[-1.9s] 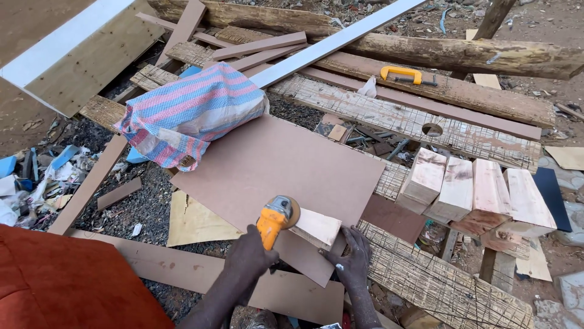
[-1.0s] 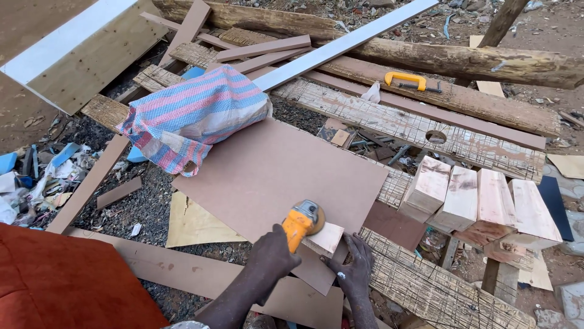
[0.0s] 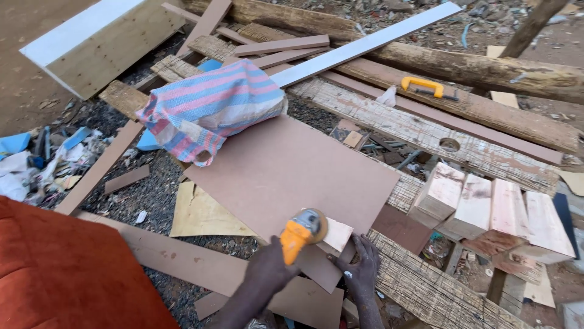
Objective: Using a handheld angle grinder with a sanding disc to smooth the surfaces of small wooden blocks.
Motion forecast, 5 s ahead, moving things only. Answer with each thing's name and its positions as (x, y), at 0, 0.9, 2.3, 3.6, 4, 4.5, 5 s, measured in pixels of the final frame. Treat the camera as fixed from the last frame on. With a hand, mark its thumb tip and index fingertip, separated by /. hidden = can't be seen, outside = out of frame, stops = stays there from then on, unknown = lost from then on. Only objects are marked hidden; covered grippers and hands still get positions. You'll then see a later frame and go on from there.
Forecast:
orange angle grinder: (295, 238) (282, 228) (272, 231) (269, 211) (313, 234) (271, 213) (272, 227)
tapered wooden block with dark marks: (333, 235) (328, 233) (329, 226) (328, 224) (331, 224) (329, 225) (337, 222)
left hand: (299, 270)/(280, 247) (289, 252)/(270, 241) (277, 257)/(260, 249) (277, 232)/(258, 225) (316, 263)/(297, 247) (280, 236)/(261, 227) (279, 251)/(264, 246)
right hand: (333, 257)/(355, 233) (332, 257)/(356, 231) (335, 253)/(356, 226) (341, 245)/(356, 227) (340, 247)/(353, 229) (339, 251)/(357, 232) (341, 245)/(368, 219)

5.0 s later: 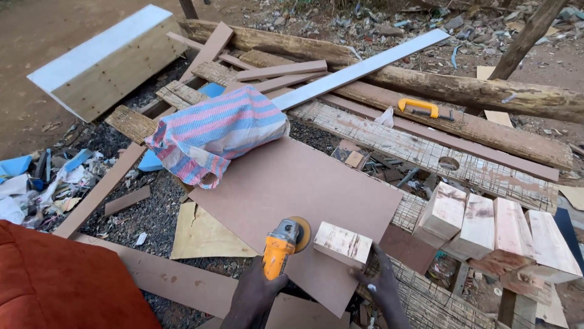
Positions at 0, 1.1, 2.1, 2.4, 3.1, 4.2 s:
orange angle grinder: (278, 251) (289, 240) (263, 239) (260, 250) (330, 254) (329, 259)
tapered wooden block with dark marks: (342, 245) (336, 250) (339, 247) (339, 245) (332, 241) (326, 241)
left hand: (285, 277)/(270, 271) (297, 263)/(277, 256) (273, 262)/(254, 258) (272, 274)/(254, 268) (330, 281)/(314, 265) (330, 287)/(313, 269)
right hand: (347, 269)/(374, 241) (347, 269)/(364, 249) (357, 257)/(359, 249) (364, 259)/(379, 239) (345, 263)/(355, 246) (346, 268)/(356, 248)

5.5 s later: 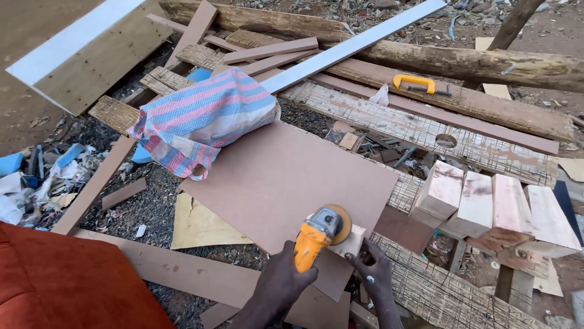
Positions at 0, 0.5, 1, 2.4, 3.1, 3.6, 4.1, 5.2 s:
orange angle grinder: (310, 243) (304, 237) (270, 238) (304, 237) (275, 239) (285, 232) (287, 216) (287, 216)
tapered wooden block with dark marks: (347, 239) (338, 240) (337, 229) (336, 245) (331, 236) stops
left hand: (316, 271)/(298, 258) (311, 268)/(293, 253) (280, 262)/(261, 258) (312, 267)/(292, 252) (283, 257)/(262, 250) (286, 259)/(267, 244) (288, 257)/(274, 251) (274, 246)/(266, 242)
right hand: (348, 254)/(362, 237) (345, 258)/(360, 237) (355, 243)/(356, 237) (350, 259)/(360, 239) (274, 255)/(258, 247) (273, 245)/(267, 238) (259, 226)/(266, 234) (262, 245)/(275, 246)

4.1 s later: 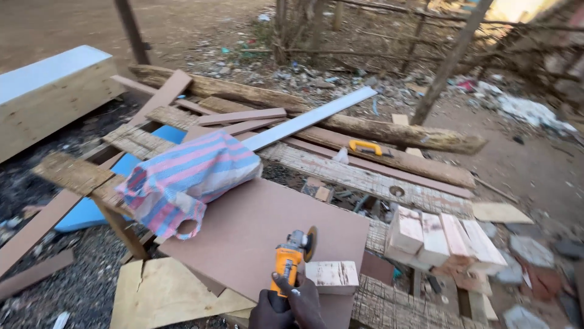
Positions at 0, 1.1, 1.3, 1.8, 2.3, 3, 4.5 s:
orange angle grinder: (288, 265) (282, 268) (275, 265) (270, 266) (266, 256) stops
tapered wooden block with dark marks: (331, 277) (331, 277) (331, 277) (331, 277) (325, 280) (460, 278) (478, 241)
left hand: (296, 307)/(277, 305) (272, 300)/(261, 299) (274, 301)/(258, 285) (270, 305)/(257, 292) (321, 299)/(305, 268) (464, 310)/(449, 304) outside
right hand: (273, 274)/(278, 283) (267, 298)/(276, 299) (270, 301)/(272, 293) (269, 308)/(271, 307) (340, 304)/(341, 270) (469, 287)/(476, 300) (480, 252)/(516, 262)

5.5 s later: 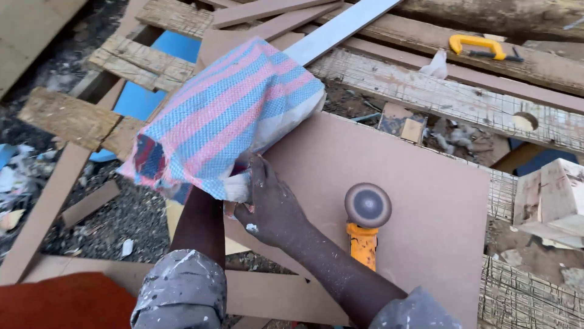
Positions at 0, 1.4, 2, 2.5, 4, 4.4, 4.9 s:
orange angle grinder: (363, 243) (363, 243) (377, 245) outside (452, 322) (440, 297) (487, 309)
tapered pale wooden block: hidden (403, 282) (482, 301) (482, 301) (482, 301) (460, 279) (430, 266)
pink and blue striped woven bag: (226, 119) (243, 139) stops
left hand: (206, 214)/(201, 209) (374, 272)/(371, 266) (400, 292)/(375, 276) outside outside outside/(427, 328) outside
right hand: (232, 206)/(239, 161) (405, 322)/(422, 287) (513, 323)/(549, 288) outside outside (462, 306)/(479, 272) (456, 298)/(471, 267)

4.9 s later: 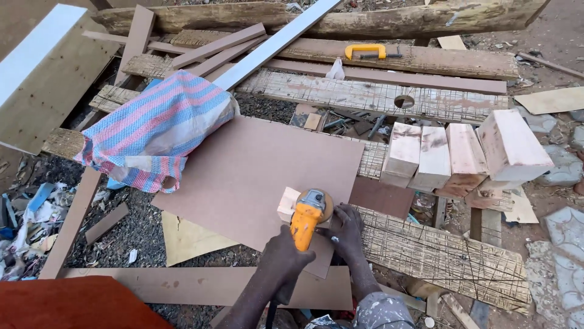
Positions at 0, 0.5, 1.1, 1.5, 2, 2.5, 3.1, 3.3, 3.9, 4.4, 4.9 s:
orange angle grinder: (305, 221) (295, 212) (310, 216) (260, 215) (259, 221) (266, 226) (266, 203) (269, 204) (256, 218) (247, 231) (245, 240)
tapered pale wooden block: (294, 207) (311, 211) (296, 205) (307, 208) (307, 208) (309, 208) (308, 208) (309, 210) (307, 208) stops
left hand: (314, 255)/(292, 239) (304, 246)/(283, 232) (319, 251)/(298, 234) (273, 247)/(251, 235) (272, 251)/(250, 243) (283, 255)/(258, 245) (281, 229)/(259, 221) (283, 232)/(263, 221) (268, 247)/(248, 236) (260, 257)/(246, 250) (257, 268)/(246, 264)

